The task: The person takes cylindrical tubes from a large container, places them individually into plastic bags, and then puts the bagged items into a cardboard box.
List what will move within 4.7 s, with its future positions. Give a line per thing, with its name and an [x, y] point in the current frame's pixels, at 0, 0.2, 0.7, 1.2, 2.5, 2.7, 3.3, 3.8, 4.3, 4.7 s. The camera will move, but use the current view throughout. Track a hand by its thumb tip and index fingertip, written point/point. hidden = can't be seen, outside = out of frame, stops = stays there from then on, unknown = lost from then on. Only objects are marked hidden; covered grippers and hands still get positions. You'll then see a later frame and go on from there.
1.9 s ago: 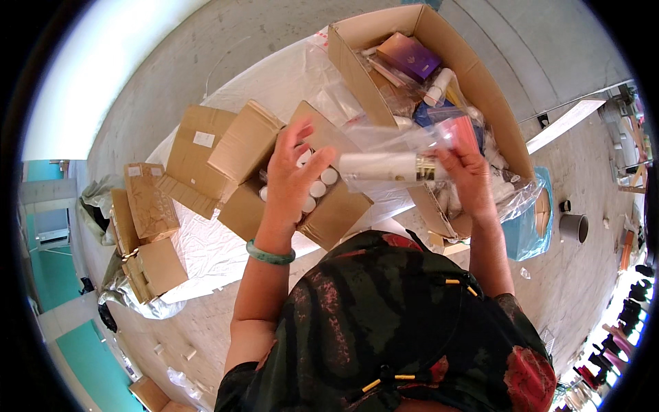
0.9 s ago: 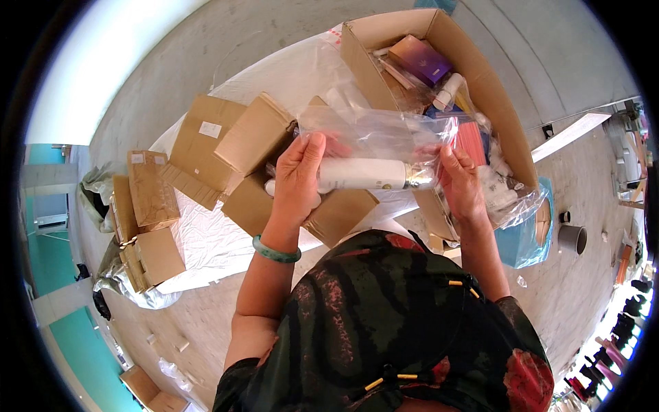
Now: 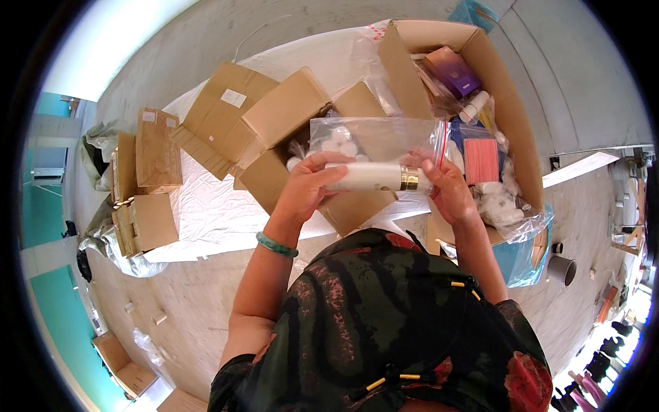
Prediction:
white gold-banded bottle in clear zip bag: [375, 177] [365, 182] [342, 193] [322, 207] [323, 182] [303, 148] [289, 153] stops
left hand: [343, 167]/[350, 159] [331, 171]/[339, 167] [302, 177]/[314, 175] [280, 202]/[286, 187] [275, 181]/[294, 180] [246, 183]/[260, 179] [240, 196]/[248, 190] [241, 195]/[249, 189] [252, 174]/[260, 167] unknown
right hand: [424, 160]/[409, 158] [405, 172]/[394, 170] [395, 179]/[376, 174] [376, 203]/[366, 200] [351, 178]/[352, 149] [324, 148]/[328, 121] [291, 160]/[284, 146] [293, 158]/[291, 150] [295, 169]/[290, 154] [462, 118]/[464, 113]

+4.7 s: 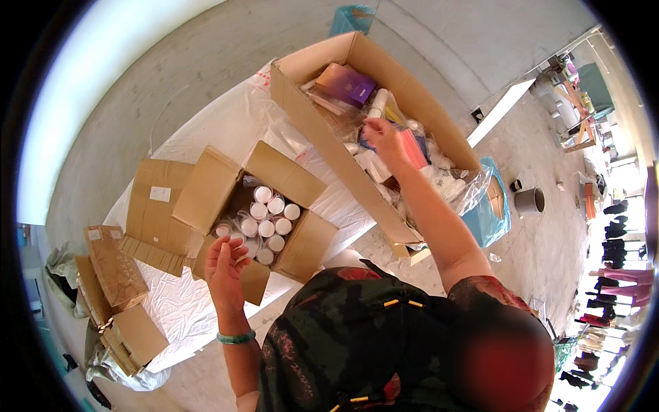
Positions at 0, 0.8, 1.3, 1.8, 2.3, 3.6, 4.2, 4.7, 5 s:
white gold-banded bottle in clear zip bag: [378, 104] [378, 104] [384, 138] [365, 200] [340, 192] [285, 233] [278, 228] [283, 218] [288, 233]
right hand: [365, 128]/[365, 121] [371, 121]/[371, 125] [410, 132]/[395, 129] [405, 179]/[384, 180] [379, 184]/[373, 151] [324, 188]/[312, 169] [314, 213]/[305, 207] [331, 197]/[330, 194] [334, 196]/[329, 193]

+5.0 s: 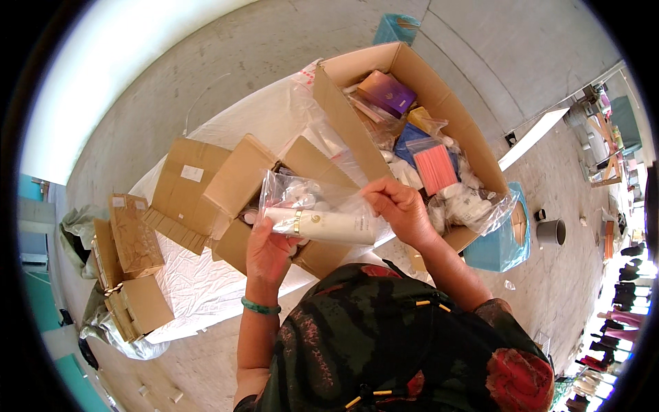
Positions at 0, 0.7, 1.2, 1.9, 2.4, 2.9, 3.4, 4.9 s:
white gold-banded bottle in clear zip bag: [319, 226] [319, 225] [311, 233] [302, 255] [276, 246] [282, 244] [288, 251] [260, 202]
left hand: [264, 217]/[277, 200] [270, 230]/[272, 209] [265, 235]/[271, 231] [258, 271]/[260, 263] [247, 264]/[239, 244] [248, 266]/[242, 246] [251, 255]/[246, 245] [267, 204]/[267, 204]
right hand: [369, 197]/[364, 193] [364, 200]/[351, 204] [350, 212]/[341, 208] [335, 215]/[328, 224] [312, 246]/[299, 221] [317, 209]/[315, 213] [321, 244]/[315, 232] [328, 241]/[324, 237]

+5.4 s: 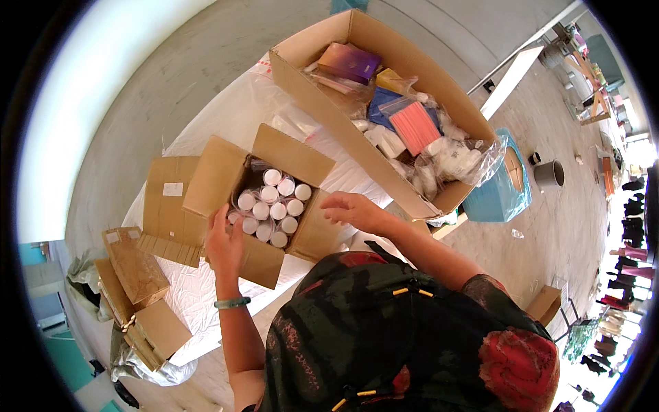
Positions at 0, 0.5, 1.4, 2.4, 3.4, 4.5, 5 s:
clear bag of pink sticks: [414, 127] [414, 127] [414, 127] [398, 132] [406, 117] [403, 110] [403, 110]
blue plastic packet: [385, 104] [385, 104] [385, 104] [379, 120] [373, 92] [374, 86] [374, 86]
left hand: [239, 220]/[226, 207] [266, 211]/[256, 198] [307, 222]/[298, 208] [307, 210]/[303, 200] [308, 210]/[303, 200] [319, 207]/[314, 196] [317, 212]/[313, 202]
right hand: [326, 213]/[323, 210] [378, 172]/[373, 168] [366, 127]/[361, 106] [390, 133]/[391, 123] [387, 91]/[383, 80] [435, 184]/[427, 156] [455, 167]/[444, 151]

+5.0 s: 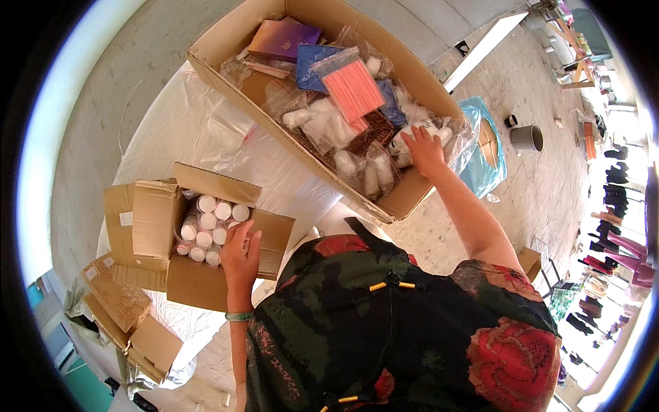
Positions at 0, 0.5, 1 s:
right hand: [417, 152]/[405, 133] [398, 153]/[396, 140] [377, 158]/[384, 142]

